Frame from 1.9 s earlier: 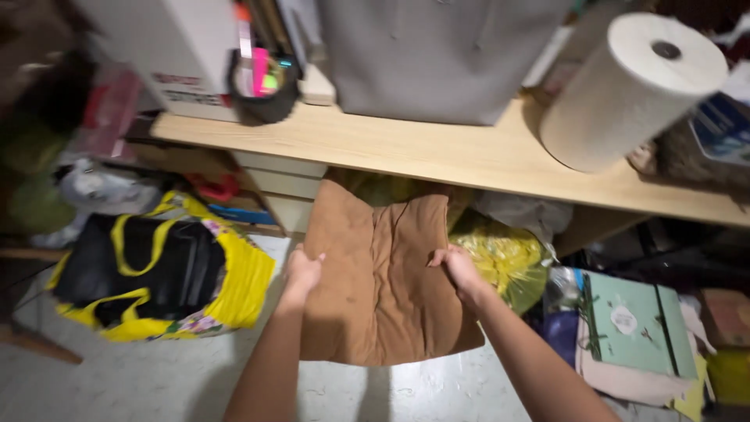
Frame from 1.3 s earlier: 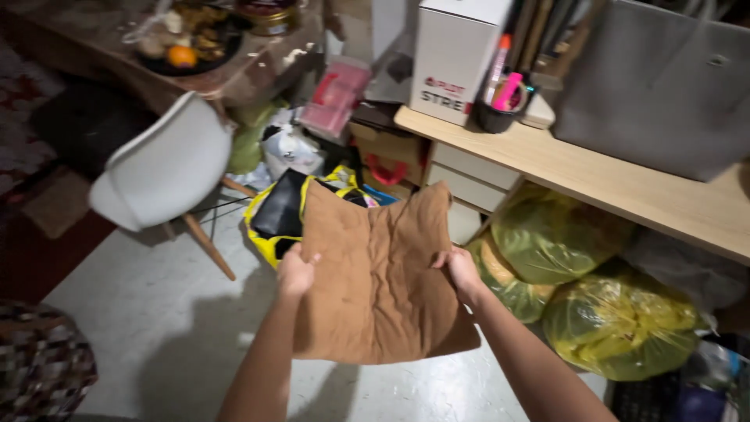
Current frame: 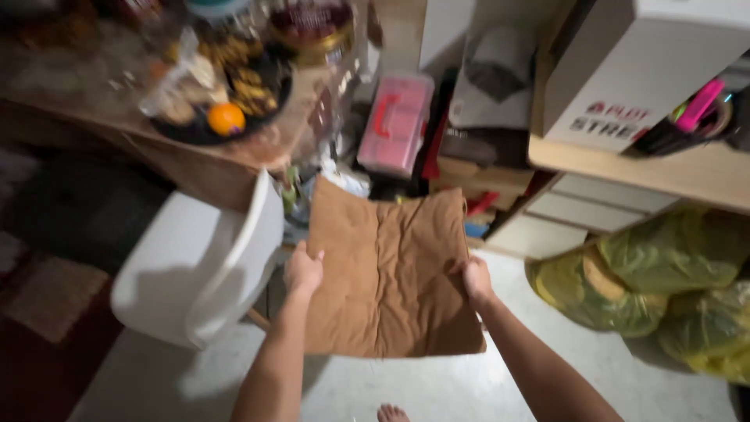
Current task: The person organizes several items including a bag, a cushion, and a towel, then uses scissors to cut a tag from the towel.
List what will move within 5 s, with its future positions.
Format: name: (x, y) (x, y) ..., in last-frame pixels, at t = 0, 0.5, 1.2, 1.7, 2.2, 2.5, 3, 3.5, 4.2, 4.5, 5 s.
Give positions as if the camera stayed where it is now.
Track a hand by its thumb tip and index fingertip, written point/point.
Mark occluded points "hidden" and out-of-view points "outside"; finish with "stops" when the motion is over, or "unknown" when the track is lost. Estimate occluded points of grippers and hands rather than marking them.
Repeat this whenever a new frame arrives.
brown cushion: (384, 275) (395, 256) (405, 274) stops
left hand: (324, 254)/(310, 247) (330, 236)/(315, 220) (351, 233)/(339, 201) (557, 240)/(573, 187) outside outside unknown
right hand: (457, 271)/(453, 268) (469, 265)/(471, 255) (490, 273)/(503, 249) outside outside unknown

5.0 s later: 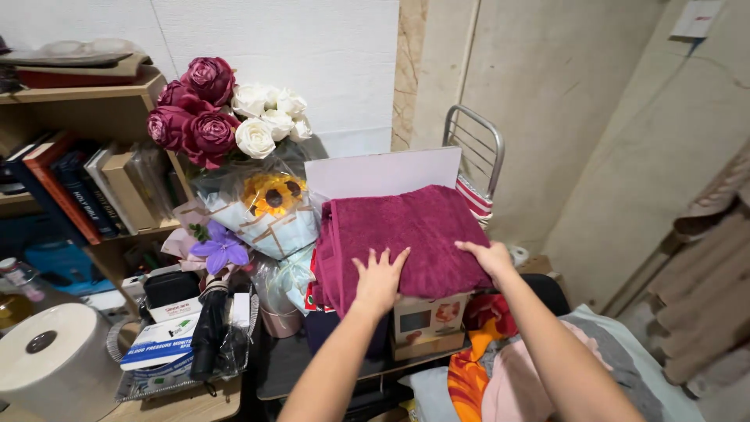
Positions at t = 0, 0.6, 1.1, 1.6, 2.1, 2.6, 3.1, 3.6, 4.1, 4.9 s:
magenta towel: (404, 240) (399, 221) (274, 244) (205, 314) (88, 408) outside outside outside outside outside
left hand: (399, 299)/(405, 245) (370, 208)/(375, 207) (123, 247)/(132, 247) outside outside outside outside outside outside outside
right hand: (457, 244)/(470, 246) (411, 212)/(407, 194) (380, 205)/(369, 192) (293, 229)/(284, 231) outside outside outside outside outside outside

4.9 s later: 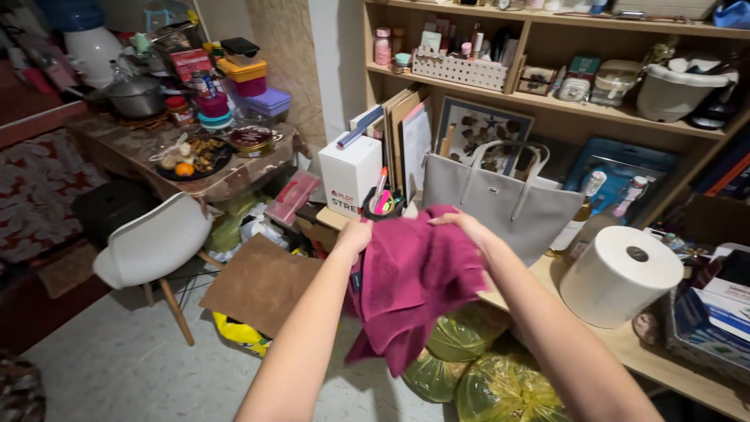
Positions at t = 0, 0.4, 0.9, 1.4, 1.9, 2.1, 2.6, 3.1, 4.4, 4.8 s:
magenta towel: (410, 279) (426, 255) (445, 247) (423, 266) (424, 265) (432, 262) (459, 281) (446, 275) (426, 276) (417, 273)
left hand: (372, 223)/(375, 224) (376, 195)/(357, 192) (404, 189)/(405, 177) (353, 184)/(359, 177) (343, 213)/(338, 216) (351, 222)/(340, 219) (402, 218)/(414, 211) (437, 204)/(432, 188) (340, 206)/(342, 204) (317, 196)/(318, 195)
right hand: (436, 218)/(429, 212) (502, 203)/(478, 212) (486, 201)/(464, 187) (478, 206)/(472, 214) (481, 194)/(483, 198) (475, 190)/(487, 189) (458, 207)/(466, 188) (472, 193)/(464, 185) (504, 241)/(492, 235) (579, 267)/(573, 258)

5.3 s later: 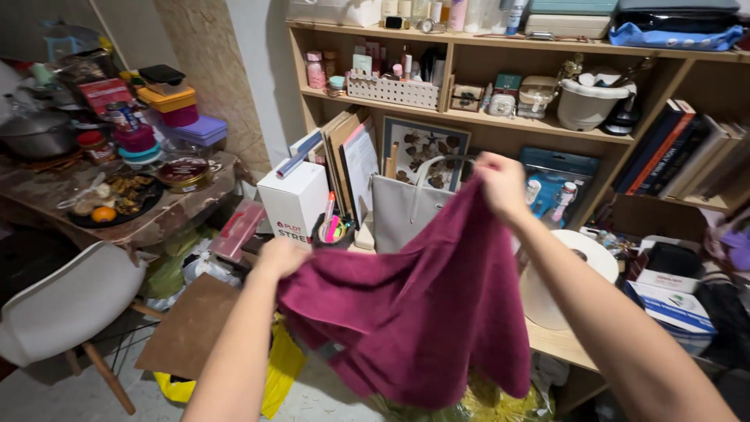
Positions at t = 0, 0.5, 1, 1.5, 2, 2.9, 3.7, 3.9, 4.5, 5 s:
magenta towel: (416, 311) (402, 311) (360, 295) (341, 278) (357, 286) (425, 309) (424, 350) (429, 352) (467, 360) (451, 389)
left hand: (306, 252)/(309, 242) (403, 222)/(402, 223) (387, 184)/(389, 178) (264, 152)/(258, 149) (223, 148)/(217, 162) (282, 185)/(283, 198) (328, 286)/(339, 240) (326, 280)/(331, 265) (370, 298)/(378, 297) (332, 333)/(337, 332)
right hand: (480, 172)/(478, 177) (407, 200)/(403, 195) (411, 301)/(410, 300) (423, 291)/(430, 272) (492, 295)/(511, 280) (645, 291)/(649, 283) (646, 355)/(646, 336) (670, 364)/(675, 357) (640, 397)/(624, 385) outside

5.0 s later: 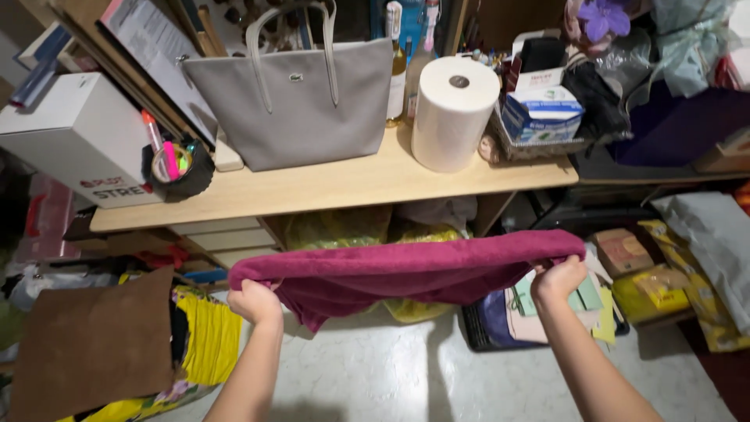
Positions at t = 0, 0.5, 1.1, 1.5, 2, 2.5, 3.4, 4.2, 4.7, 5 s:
magenta towel: (398, 273) (406, 338) (392, 241) (392, 235) (395, 236) (396, 220) (387, 225) stops
left hand: (247, 281)/(254, 277) (228, 310)/(236, 297) (294, 225)/(305, 224) (300, 211)/(306, 208) (303, 186)/(305, 178) (330, 173)/(315, 167) (367, 189)/(354, 170) (307, 169)/(284, 167) (313, 172)/(295, 168) (332, 173)/(316, 159)
right hand: (571, 249)/(564, 238) (584, 274)/(572, 263) (501, 212)/(495, 208) (473, 195)/(474, 191) (472, 165)/(463, 157) (443, 164)/(455, 149) (397, 188)/(405, 169) (475, 158)/(483, 144) (435, 159)/(446, 149) (422, 166)/(430, 151)

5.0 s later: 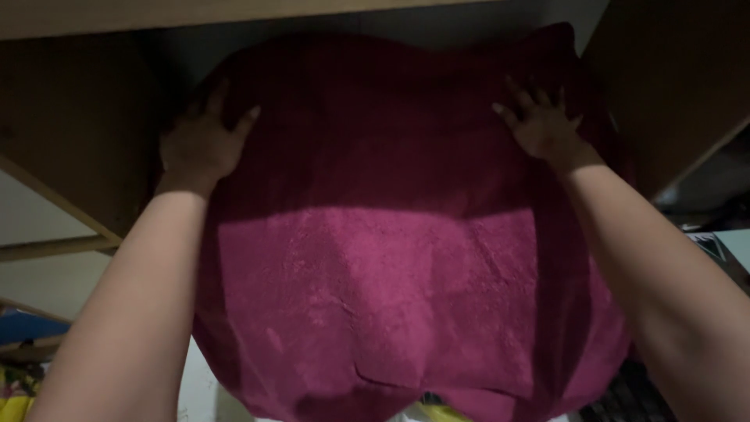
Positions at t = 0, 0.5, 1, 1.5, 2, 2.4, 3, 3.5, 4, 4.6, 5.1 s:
magenta towel: (398, 223) (408, 300) hidden hidden hidden hidden hidden hidden hidden hidden hidden
left hand: (257, 114)/(223, 83) (273, 160)/(248, 126) (290, 221)/(267, 181) (214, 334)/(228, 216) unknown
right hand: (494, 110)/(509, 79) (445, 172)/(454, 130) (440, 234)/(443, 187) (548, 304)/(530, 195) unknown

